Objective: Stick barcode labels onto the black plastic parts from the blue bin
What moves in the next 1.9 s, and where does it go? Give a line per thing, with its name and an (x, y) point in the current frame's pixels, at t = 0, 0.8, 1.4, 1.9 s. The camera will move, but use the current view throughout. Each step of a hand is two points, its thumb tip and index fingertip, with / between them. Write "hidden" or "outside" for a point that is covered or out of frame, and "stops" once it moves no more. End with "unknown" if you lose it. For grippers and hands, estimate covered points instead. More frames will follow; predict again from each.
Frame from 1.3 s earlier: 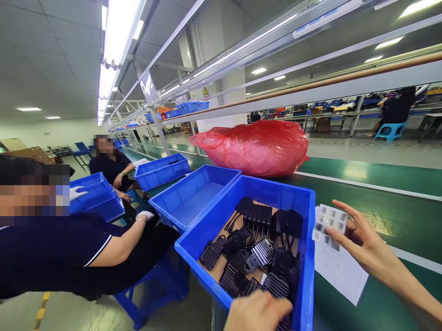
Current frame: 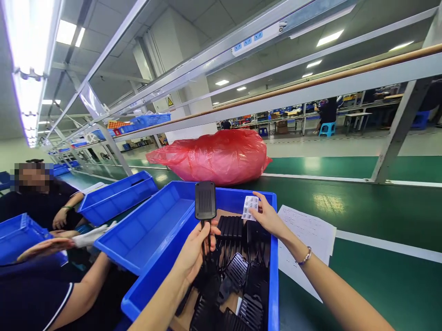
white barcode label sheet: (250, 208) (248, 211) (242, 233) (235, 250)
left hand: (214, 222)/(217, 222) (205, 226)/(215, 229) (208, 227)/(212, 230) (219, 243)/(218, 236)
right hand: (250, 208)/(251, 192) (246, 211)/(246, 194) (238, 231)/(239, 228) (226, 248)/(239, 254)

